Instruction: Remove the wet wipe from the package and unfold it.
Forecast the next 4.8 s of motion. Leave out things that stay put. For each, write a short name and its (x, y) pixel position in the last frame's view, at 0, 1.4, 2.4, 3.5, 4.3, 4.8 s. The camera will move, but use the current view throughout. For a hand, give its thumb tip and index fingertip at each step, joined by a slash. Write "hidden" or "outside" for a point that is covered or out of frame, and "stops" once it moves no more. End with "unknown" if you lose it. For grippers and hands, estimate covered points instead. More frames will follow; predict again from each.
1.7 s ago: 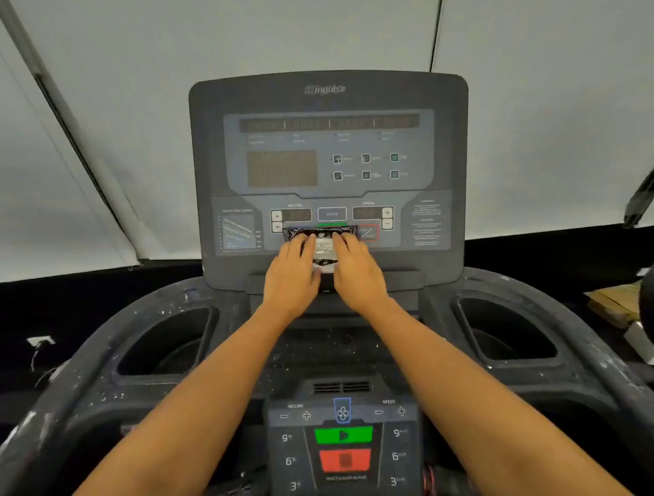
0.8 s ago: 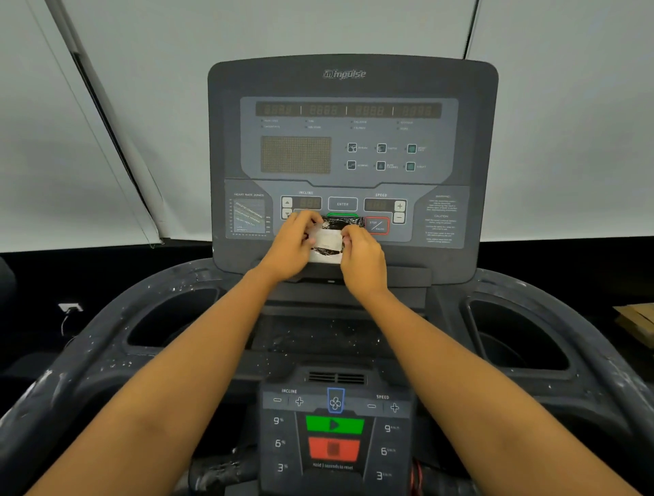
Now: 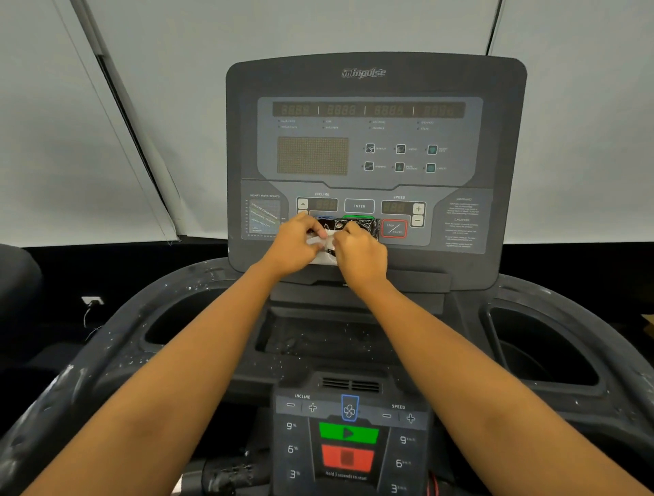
white wet wipe: (330, 242) (381, 241) (345, 285) (508, 451) hidden hidden
left hand: (321, 245)/(323, 239) (326, 240)/(337, 228) (333, 248)/(336, 247) (483, 380)/(474, 401) outside unknown
right hand: (342, 268)/(341, 260) (373, 238)/(374, 228) (350, 237)/(359, 229) (576, 463)/(557, 439) unknown

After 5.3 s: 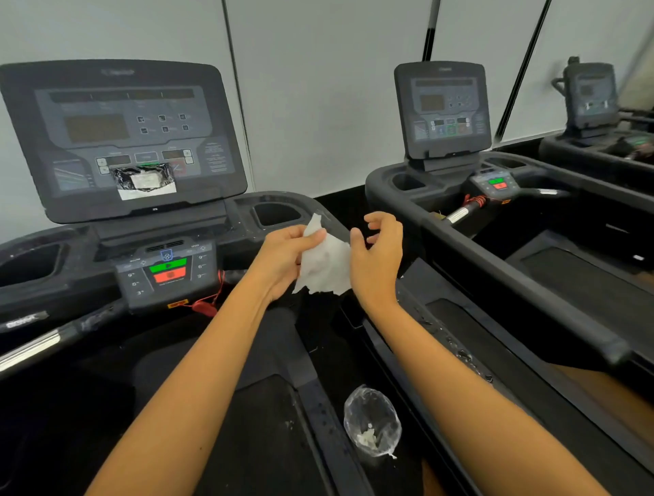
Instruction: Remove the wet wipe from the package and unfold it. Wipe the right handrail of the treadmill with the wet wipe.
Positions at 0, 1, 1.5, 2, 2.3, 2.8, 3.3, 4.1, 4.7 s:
white wet wipe: (325, 262) (288, 262) (323, 292) (367, 297) (424, 334) (459, 357) (502, 408) (474, 374) (449, 353)
left hand: (322, 233)/(327, 233) (277, 222)/(280, 235) (332, 259)/(331, 259) (359, 260)/(370, 269) (419, 310)/(424, 303) (455, 334)/(461, 323) (456, 333)/(462, 324) (439, 316)/(446, 315) (430, 306)/(434, 308)
right hand: (357, 229)/(363, 220) (321, 245)/(316, 241) (326, 270)/(328, 257) (370, 280)/(366, 270) (438, 312)/(438, 306) (451, 366)/(482, 348) (507, 389)/(514, 420) (457, 339)/(469, 361) (445, 340)/(462, 350)

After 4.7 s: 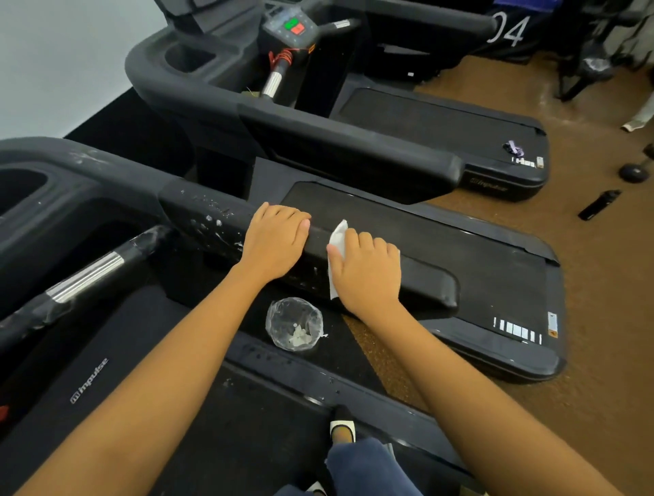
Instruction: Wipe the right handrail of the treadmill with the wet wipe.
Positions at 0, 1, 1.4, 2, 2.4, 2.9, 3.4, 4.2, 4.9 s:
white wet wipe: (344, 256) (337, 246) (314, 239) (262, 218) (246, 213) (231, 206) (202, 198) (209, 210) (204, 204)
left hand: (302, 218)/(306, 216) (276, 214)/(284, 211) (267, 210)/(277, 205) (213, 191)/(220, 184) (198, 185)/(209, 185) (184, 186)/(186, 173) (147, 175)/(154, 162) (144, 175)/(154, 159) (146, 178)/(146, 160)
right hand: (335, 247)/(353, 244) (298, 230)/(321, 235) (280, 226)/(303, 222) (240, 228)/(248, 195) (204, 219)/(220, 190) (195, 211)/(214, 183) (160, 201)/(183, 170) (188, 233)/(185, 185) (155, 203)/(189, 179)

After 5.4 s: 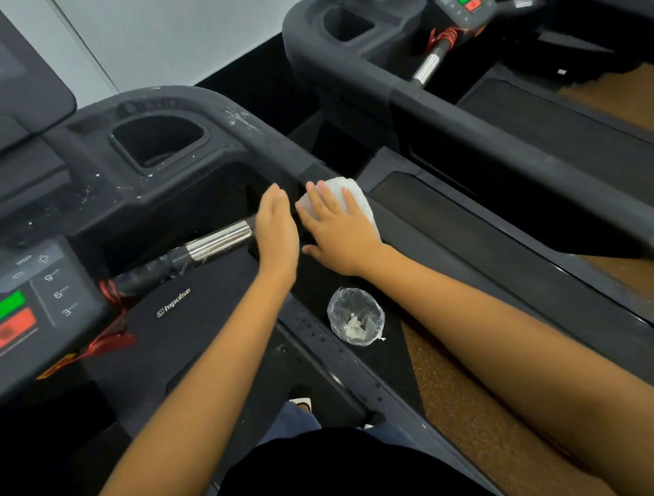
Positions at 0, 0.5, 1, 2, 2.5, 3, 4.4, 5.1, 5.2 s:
white wet wipe: (342, 202) (298, 190) (304, 207) (310, 220) (333, 232) (356, 247) (383, 265) (440, 304) (433, 302)
left hand: (286, 196)/(298, 189) (311, 183)/(284, 190) (317, 193)/(294, 198) (309, 214)/(335, 213) (333, 218)/(360, 213) (354, 233)/(386, 236) (392, 261)/(379, 262) (459, 303)/(412, 290) (444, 296)/(423, 287)
right hand: (306, 241)/(300, 200) (361, 198)/(365, 185) (360, 200)/(363, 187) (356, 209)/(370, 183) (370, 222)/(373, 188) (383, 228)/(379, 192) (407, 233)/(388, 203) (420, 261)/(407, 225) (428, 266)/(416, 226)

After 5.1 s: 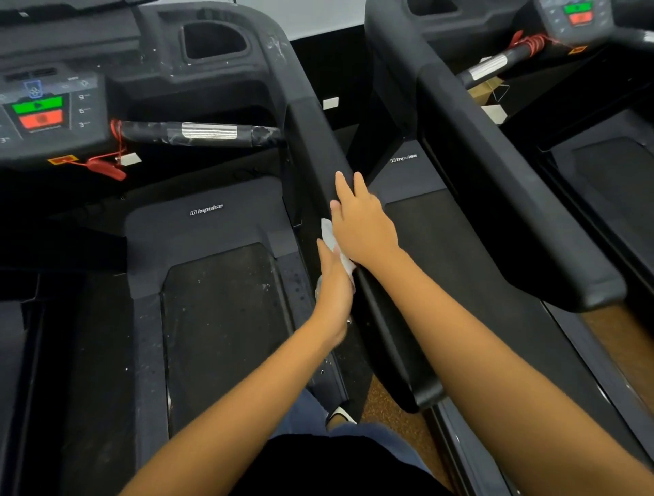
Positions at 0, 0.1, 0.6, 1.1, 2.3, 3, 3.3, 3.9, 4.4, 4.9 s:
white wet wipe: (336, 246) (335, 246) (342, 278) (357, 287) (368, 323) (329, 270) (341, 276) (318, 199) (297, 143) (288, 133)
left hand: (332, 236)/(333, 235) (333, 233)/(345, 239) (338, 260)/(375, 273) (349, 271)/(335, 262) (352, 294)/(380, 303) (326, 246)/(361, 262) (330, 255)/(375, 273) (307, 180)/(326, 199) (284, 121)/(302, 147) (304, 122)/(298, 115)
right hand: (334, 200)/(342, 168) (338, 207)/(349, 173) (339, 210)/(357, 177) (339, 208)/(356, 175) (342, 211)/(357, 179) (340, 206)/(357, 175) (337, 190)/(364, 175) (333, 146)/(343, 148) (324, 135)/(341, 132) (307, 119)/(324, 112)

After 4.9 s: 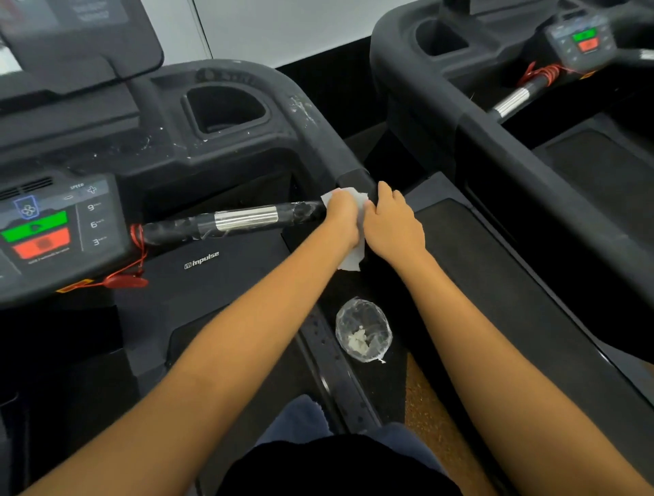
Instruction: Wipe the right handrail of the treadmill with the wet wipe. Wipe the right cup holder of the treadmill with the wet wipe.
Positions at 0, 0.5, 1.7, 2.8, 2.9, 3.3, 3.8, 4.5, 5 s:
white wet wipe: (348, 217) (326, 185) (315, 128) (293, 98) (285, 90) (289, 93) (271, 89) (260, 74) (196, 65)
left hand: (365, 202)/(360, 198) (323, 150)/(342, 161) (269, 113)/(255, 102) (243, 114)/(237, 138) (238, 116)/(233, 139) (236, 124)/(234, 139) (242, 118)/(237, 138) (240, 118)/(240, 134) (182, 114)/(166, 102)
right hand: (370, 200)/(380, 185) (322, 143)/(317, 163) (304, 153)/(327, 120) (283, 109)/(297, 84) (274, 96)/(291, 76) (275, 107)/(287, 82) (241, 105)/(260, 79) (267, 64)/(256, 44) (178, 84)/(183, 63)

